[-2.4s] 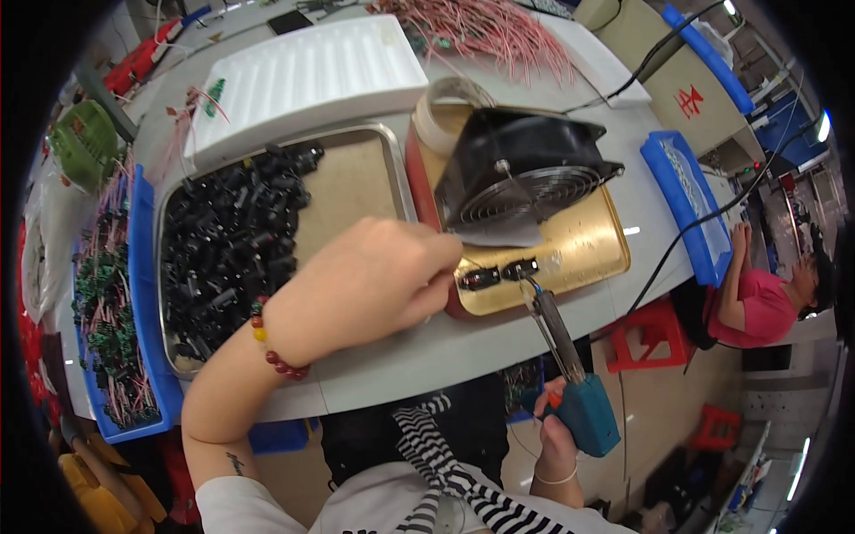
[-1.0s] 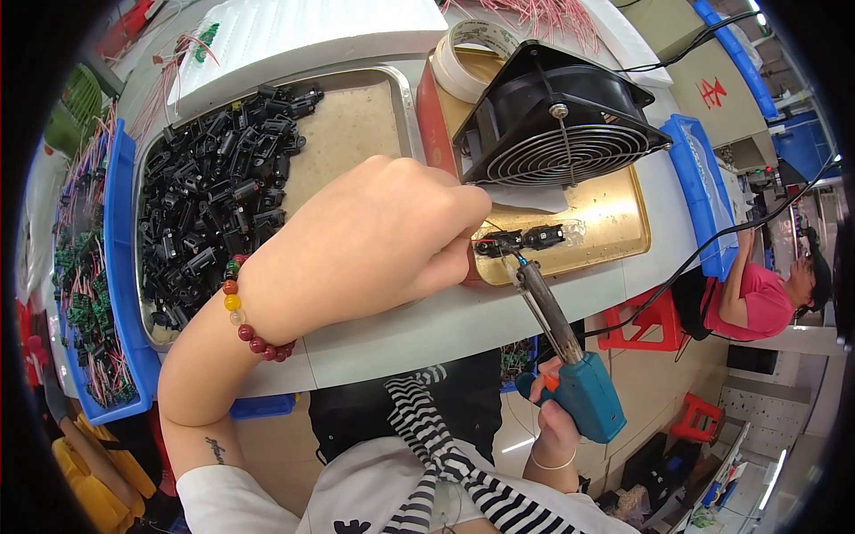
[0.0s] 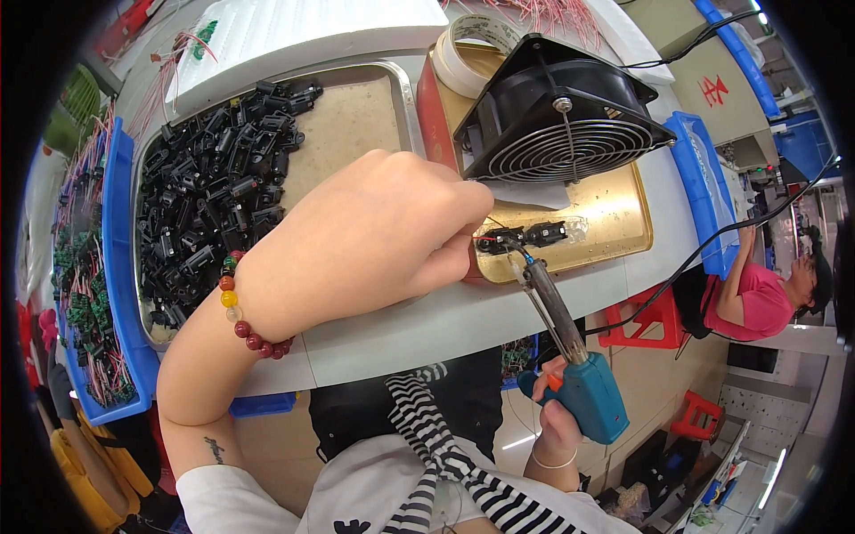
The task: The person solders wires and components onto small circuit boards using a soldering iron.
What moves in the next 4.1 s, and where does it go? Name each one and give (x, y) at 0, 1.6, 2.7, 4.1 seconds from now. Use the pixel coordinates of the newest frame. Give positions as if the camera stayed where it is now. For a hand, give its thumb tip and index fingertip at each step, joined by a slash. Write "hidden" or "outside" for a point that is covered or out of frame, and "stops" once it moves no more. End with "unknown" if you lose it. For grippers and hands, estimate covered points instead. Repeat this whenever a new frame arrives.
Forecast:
teal soldering gun: (578, 360) (582, 359) (583, 352) (600, 342)
left hand: (448, 234)/(444, 226) (448, 233)/(447, 222) (504, 266)/(476, 235) (92, 211)/(84, 220)
right hand: (548, 401)/(550, 363) (551, 400)/(555, 359) (553, 396)/(562, 350) (569, 386)/(579, 344)

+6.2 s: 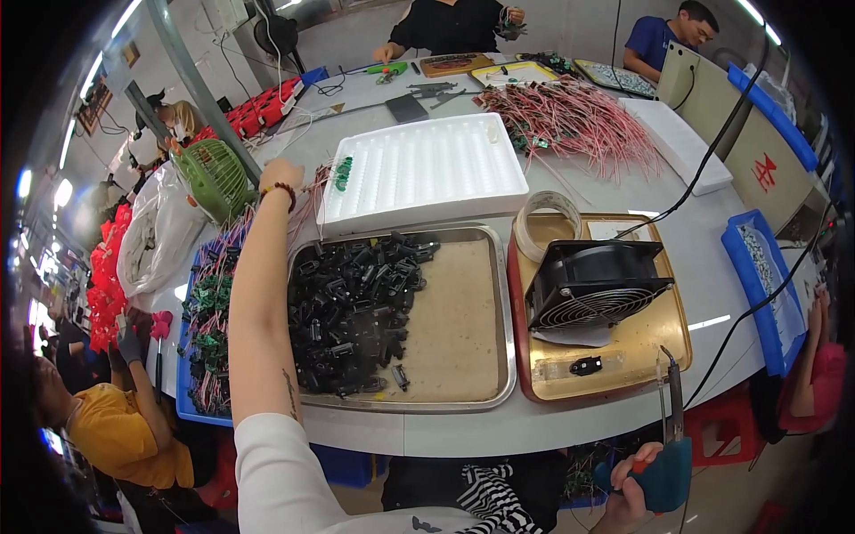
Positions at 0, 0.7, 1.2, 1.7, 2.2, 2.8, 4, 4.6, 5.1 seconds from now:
green circuit board with wires: hidden hidden (346, 167) (341, 169) (234, 70) (472, 369) (550, 348) (546, 362) (541, 365)
left hand: (297, 171)/(277, 167) (326, 161)/(322, 156) (338, 183)/(341, 180) (333, 171)/(331, 166) (228, 82)/(228, 82) (442, 397)/(442, 396) (569, 363)/(562, 370) (555, 382)/(570, 379) (552, 380)/(553, 371)

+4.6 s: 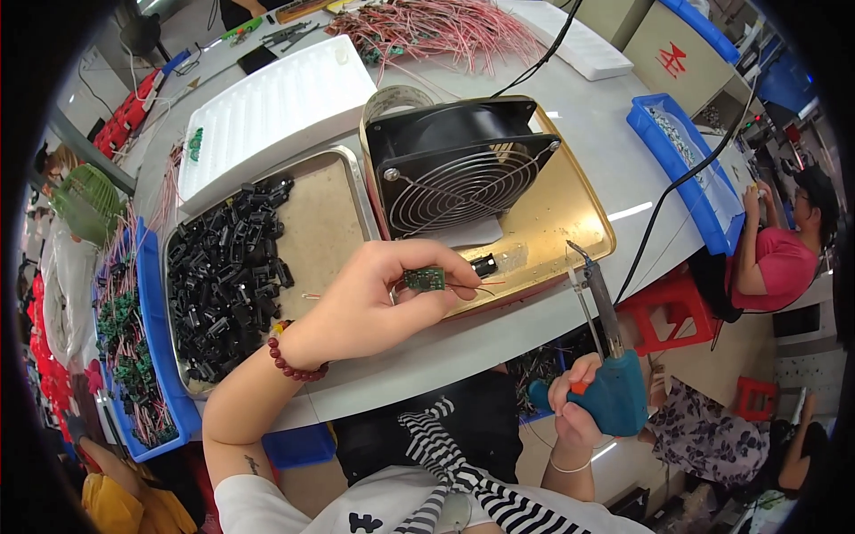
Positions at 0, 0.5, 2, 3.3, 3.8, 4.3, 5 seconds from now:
teal soldering gun: (617, 355) (615, 355) (588, 366) (576, 371) (580, 369) (580, 366) (588, 366)
left hand: (442, 299)/(462, 291) (439, 298)/(439, 286) (452, 268)/(441, 265) stops
right hand: (563, 408)/(583, 374) (559, 407)/(583, 375) (541, 412)/(563, 376) (536, 410)/(541, 400) (543, 410)/(555, 382) stops

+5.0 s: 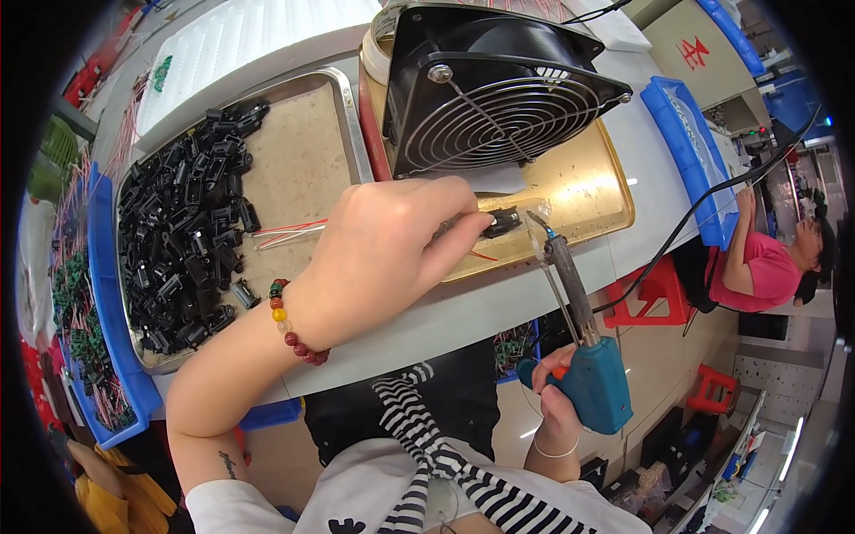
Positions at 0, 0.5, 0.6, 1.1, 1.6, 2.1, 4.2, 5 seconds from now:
teal soldering gun: (592, 344) (583, 344) (582, 343) (589, 343) (596, 344) (597, 343) (574, 348) (580, 343)
green circuit board with wires: (442, 230) (446, 230) (447, 230) (449, 228) (450, 227) (452, 226) (443, 176) (444, 175)
right hand: (540, 391)/(559, 356) (537, 382)/(549, 364) (533, 383)/(552, 359) (539, 390)/(551, 353) (546, 386)/(568, 336) (545, 389)/(569, 344) (537, 382)/(538, 377) (541, 387)/(547, 357)

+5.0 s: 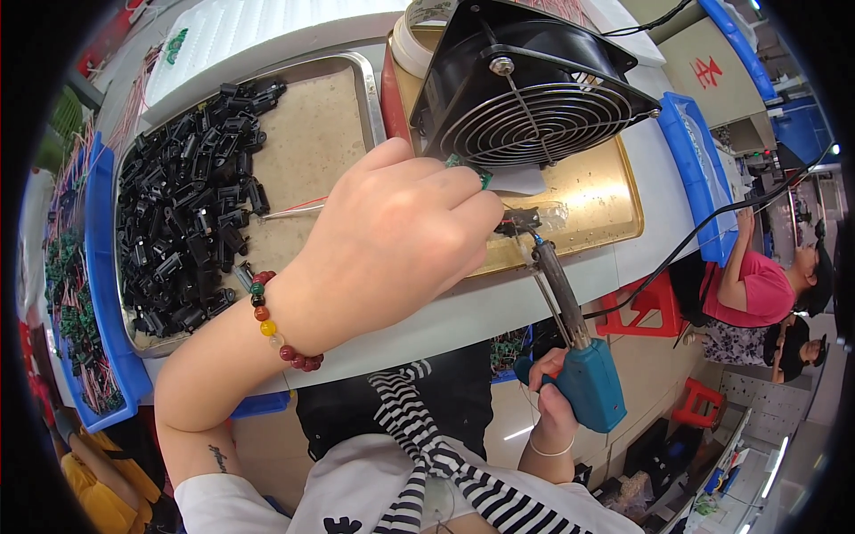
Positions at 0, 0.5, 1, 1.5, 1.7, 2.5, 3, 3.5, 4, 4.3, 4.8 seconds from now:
teal soldering gun: (583, 347) (596, 351) (598, 349) (603, 351) (602, 347) (612, 331) (613, 335) (613, 355) (611, 345) (608, 349) (607, 358)
green circuit board with wires: (469, 171) (470, 169) (475, 193) (479, 221) (475, 243) hidden hidden hidden hidden hidden hidden
black plastic holder: (246, 275) (246, 275) (246, 275) (246, 275) (246, 275) (246, 275) (246, 275) (277, 259) (312, 243) (329, 244) hidden
right hand: (542, 389)/(548, 360) (552, 400)/(569, 346) (554, 398)/(569, 345) (562, 397)/(580, 345) (560, 394)/(576, 346) (571, 376)/(587, 333) (571, 378)/(585, 336) (571, 391)/(591, 354) (571, 382)/(586, 346) (571, 387)/(585, 351) (568, 392)/(583, 355)

